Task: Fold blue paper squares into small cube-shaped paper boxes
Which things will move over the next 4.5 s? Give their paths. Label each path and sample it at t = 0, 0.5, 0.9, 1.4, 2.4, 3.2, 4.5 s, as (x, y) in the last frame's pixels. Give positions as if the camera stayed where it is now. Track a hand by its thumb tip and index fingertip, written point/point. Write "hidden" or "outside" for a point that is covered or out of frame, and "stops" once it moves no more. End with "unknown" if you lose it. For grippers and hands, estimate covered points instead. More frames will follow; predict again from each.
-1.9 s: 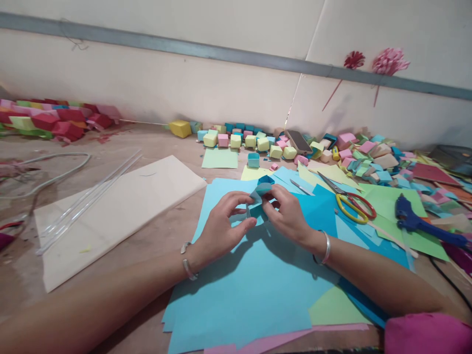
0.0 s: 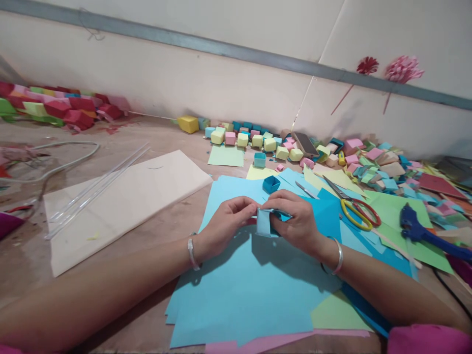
partly folded light blue paper box: (266, 221) (270, 228) (264, 220) (261, 225) (264, 224) (255, 221) (255, 207)
left hand: (261, 207)/(261, 213) (265, 213)/(270, 225) (262, 208)/(270, 214) (251, 222)/(260, 219) (261, 210)/(258, 216) (253, 213)/(255, 217) (246, 205)/(250, 207)
right hand: (271, 212)/(260, 212) (276, 218)/(258, 217) (271, 212)/(263, 211) (271, 219)/(267, 219) (266, 219)/(271, 217) (264, 204)/(263, 209) (256, 214)/(265, 214)

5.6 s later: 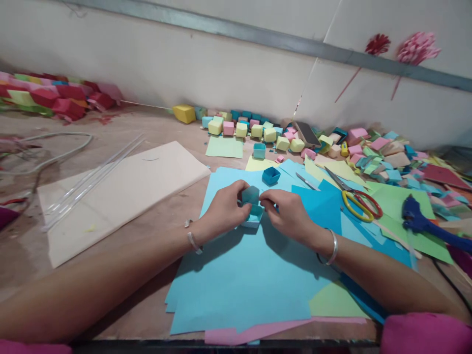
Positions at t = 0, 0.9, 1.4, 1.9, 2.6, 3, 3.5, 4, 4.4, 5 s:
partly folded light blue paper box: (251, 209) (244, 209) (243, 213) (245, 215) (242, 206) (258, 202) (264, 208) (263, 211) stops
left hand: (247, 206)/(252, 201) (245, 200)/(244, 192) (242, 204)/(249, 195) (242, 204)/(248, 193) (240, 202)/(248, 184) (259, 208)/(260, 187) (254, 205)/(260, 206) (254, 194)/(264, 204) (257, 195)/(265, 210) (260, 214)/(274, 206)
right hand: (266, 202)/(261, 206) (258, 208)/(253, 209) (259, 209)/(253, 212) (259, 208)/(254, 212) (252, 208)/(250, 200) (268, 202)/(263, 205) (265, 201)/(261, 204) (267, 201)/(265, 203) (265, 204)/(258, 204) (265, 207)/(258, 207)

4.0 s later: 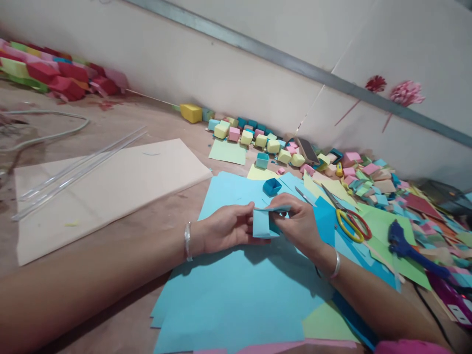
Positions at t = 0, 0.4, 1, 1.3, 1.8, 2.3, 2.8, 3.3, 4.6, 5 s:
partly folded light blue paper box: (265, 222) (266, 226) (267, 224) (266, 224) (267, 225) (266, 228) (265, 234) stops
left hand: (258, 204)/(267, 215) (261, 205)/(268, 221) (263, 225)/(277, 218) (257, 221)/(272, 220) (258, 208)/(267, 209) (261, 212)/(264, 216) (265, 219)/(260, 226) (256, 214)/(266, 208) (257, 216)/(260, 220) (262, 218)/(261, 223)
right hand: (270, 212)/(268, 214) (269, 215)/(262, 215) (267, 218)/(261, 217) (265, 216)/(261, 216) (265, 216)/(263, 218) (264, 219)/(265, 222) (257, 222)/(267, 231) (261, 223)/(265, 226) (265, 218)/(266, 223) (261, 221)/(266, 229)

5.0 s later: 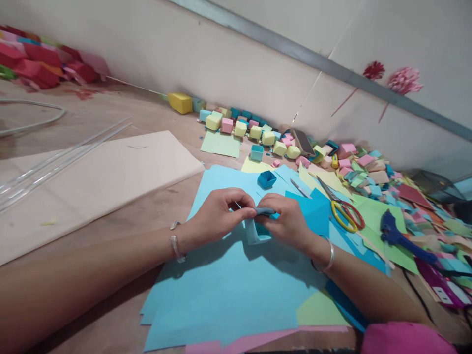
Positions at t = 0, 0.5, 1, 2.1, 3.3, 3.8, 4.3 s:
partly folded light blue paper box: (259, 226) (257, 224) (258, 227) (261, 222) (256, 214) (256, 209) (258, 208)
left hand: (255, 212)/(254, 216) (253, 210)/(255, 212) (257, 213)/(255, 214) (255, 207)/(256, 212) (260, 202)/(260, 206) (255, 197)/(255, 201) (261, 213)/(260, 203)
right hand: (254, 214)/(259, 222) (255, 214)/(258, 220) (256, 215)/(257, 224) (263, 209)/(262, 217) (267, 196)/(267, 201) (264, 203)/(263, 203) (265, 206)/(262, 209)

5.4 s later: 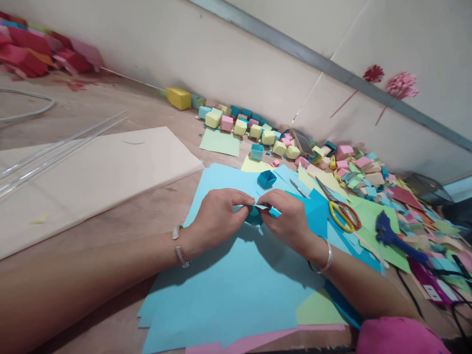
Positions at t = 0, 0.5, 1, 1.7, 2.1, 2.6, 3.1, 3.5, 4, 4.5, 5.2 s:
partly folded light blue paper box: (256, 213) (257, 211) (257, 210) (253, 210) (252, 204) (257, 206) (258, 210) (261, 207) (259, 207) (254, 210) (264, 198)
left hand: (247, 208)/(258, 207) (250, 210)/(255, 201) (250, 205)/(256, 205) (245, 206)/(252, 206) (246, 199)/(249, 195) (250, 204)/(252, 201) (254, 208)/(256, 207) (257, 196)/(261, 200) (254, 192)/(262, 198) (255, 199)/(258, 204) (262, 214)/(263, 188)
right hand: (266, 208)/(259, 211) (264, 206)/(260, 210) (272, 208)/(269, 212) (259, 209)/(258, 207) (267, 197)/(262, 197) (269, 203)/(266, 203) (272, 211)/(262, 203) (273, 201)/(271, 206) (271, 201)/(264, 203) (269, 206)/(264, 212) (268, 193)/(263, 192)

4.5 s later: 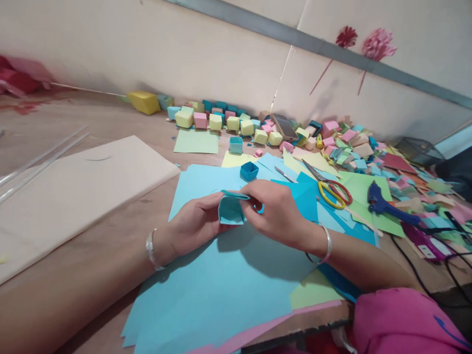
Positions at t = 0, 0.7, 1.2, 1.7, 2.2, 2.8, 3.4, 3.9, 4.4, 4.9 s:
partly folded light blue paper box: (232, 207) (243, 193) (240, 194) (242, 199) (237, 208) (240, 211) (237, 205) (236, 206) (237, 204) (238, 209)
left hand: (232, 197)/(236, 201) (239, 211)/(240, 183) (243, 212)/(244, 184) (244, 217)/(244, 185) (243, 207)/(247, 200) (229, 212)/(248, 205) (223, 206)/(246, 201) (226, 209)/(246, 199) (227, 210)/(242, 187) (232, 206)/(241, 181)
right hand: (246, 201)/(243, 208) (246, 187)/(242, 187) (248, 188)/(247, 188) (248, 188)/(254, 194) (245, 195)/(248, 203) (244, 199)/(244, 209) (248, 192)/(238, 204) (240, 200)/(241, 203) (246, 196)/(243, 202) (244, 198)/(245, 207)

